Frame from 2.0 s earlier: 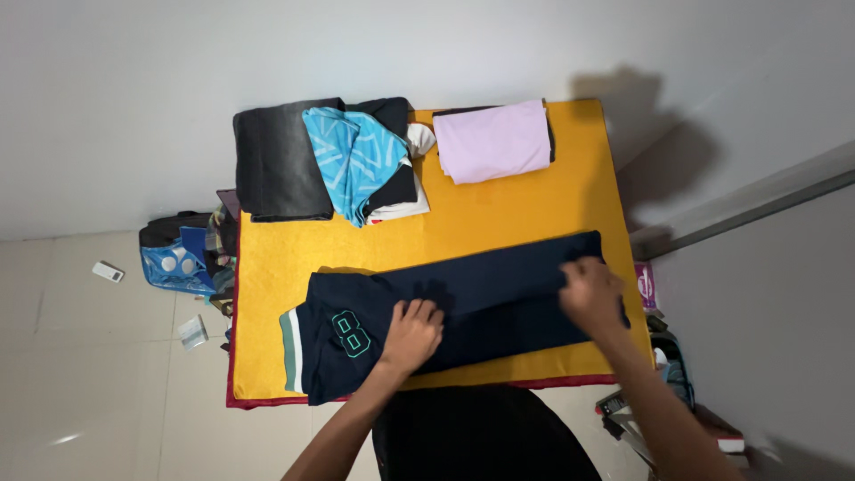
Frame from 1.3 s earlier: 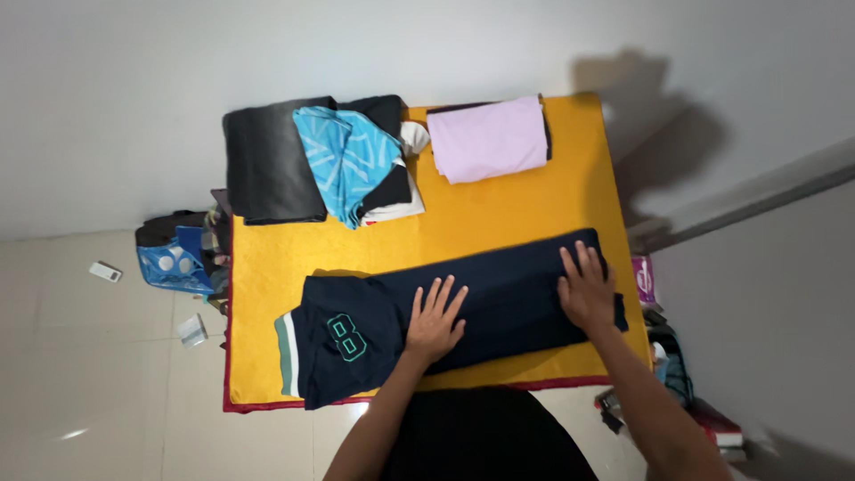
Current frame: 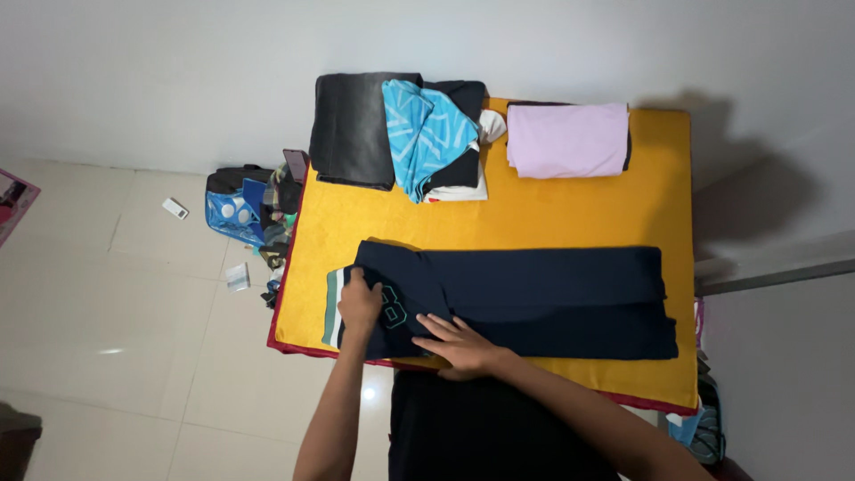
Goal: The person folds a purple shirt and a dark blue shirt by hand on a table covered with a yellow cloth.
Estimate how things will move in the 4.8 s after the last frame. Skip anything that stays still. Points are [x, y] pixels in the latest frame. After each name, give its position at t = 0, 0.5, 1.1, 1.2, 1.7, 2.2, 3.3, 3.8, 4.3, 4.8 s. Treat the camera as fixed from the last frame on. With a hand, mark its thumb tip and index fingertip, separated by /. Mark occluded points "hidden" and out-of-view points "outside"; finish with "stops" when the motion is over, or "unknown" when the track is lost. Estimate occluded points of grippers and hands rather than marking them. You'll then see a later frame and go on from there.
dark blue shirt: [501, 302] [500, 299] [502, 299] [501, 298] [499, 298] [491, 302] [499, 299] [456, 304] stops
left hand: [376, 284]/[361, 269] [398, 257]/[395, 237] [385, 266]/[389, 238] [424, 294]/[426, 264] [437, 332]/[437, 299] [422, 319]/[424, 301] [428, 302]/[430, 292] [514, 273]/[497, 271] [497, 275]/[491, 272] [494, 279]/[489, 277]
right hand: [443, 375]/[416, 340] [489, 272]/[483, 252] [527, 276]/[528, 247] [546, 280]/[551, 253] [630, 287]/[650, 265] [639, 286]/[672, 296] [633, 292]/[648, 286] [501, 311]/[516, 293] [489, 328]/[490, 317] [543, 251]/[548, 248]

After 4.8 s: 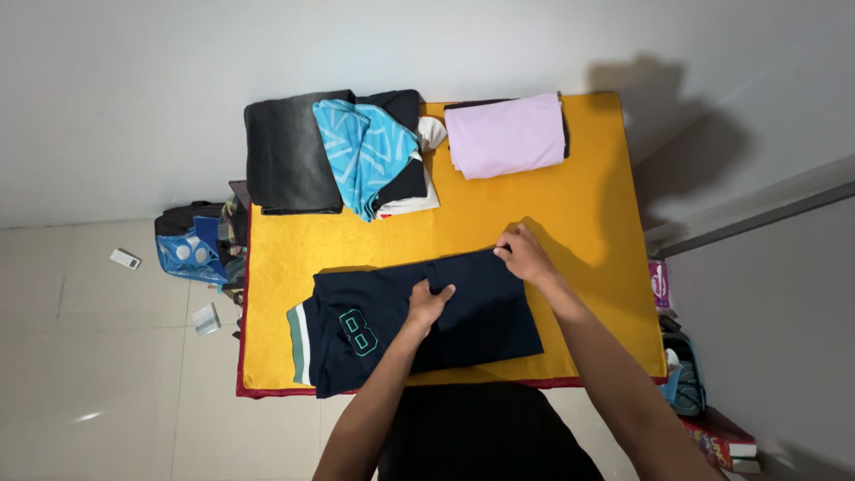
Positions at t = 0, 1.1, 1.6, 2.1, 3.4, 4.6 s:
dark blue shirt: [418, 321] [411, 320] [415, 314] [376, 326] [346, 331] [337, 332]
left hand: [452, 287]/[449, 284] [467, 332]/[467, 299] [441, 336]/[444, 298] [424, 306]/[428, 293] [303, 295]/[294, 293] [356, 316]/[358, 295]
right hand: [497, 251]/[502, 246] [503, 297]/[517, 271] [509, 296]/[521, 290] [428, 317]/[436, 298] [365, 323]/[358, 298] [383, 370]/[388, 338]

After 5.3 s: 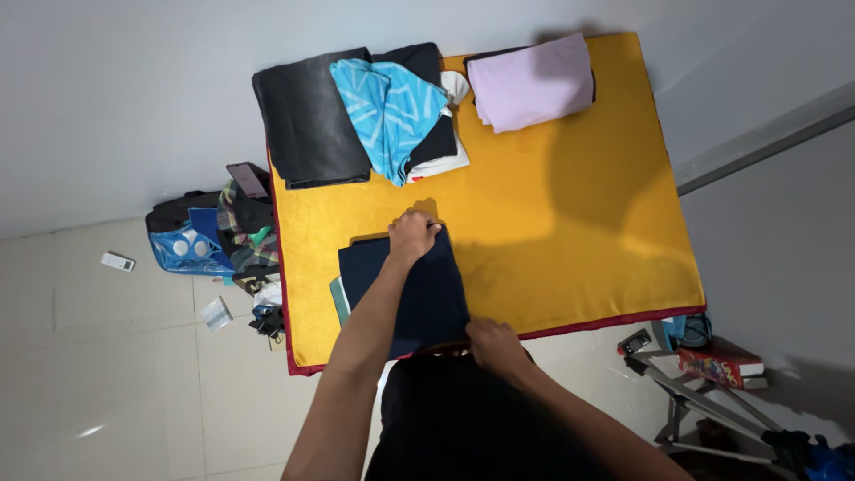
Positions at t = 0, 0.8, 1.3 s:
left hand: [439, 227]/[433, 225] [414, 295]/[403, 266] [388, 305]/[373, 274]
right hand: [477, 339]/[477, 337] [415, 291]/[405, 264] [431, 285]/[428, 251]

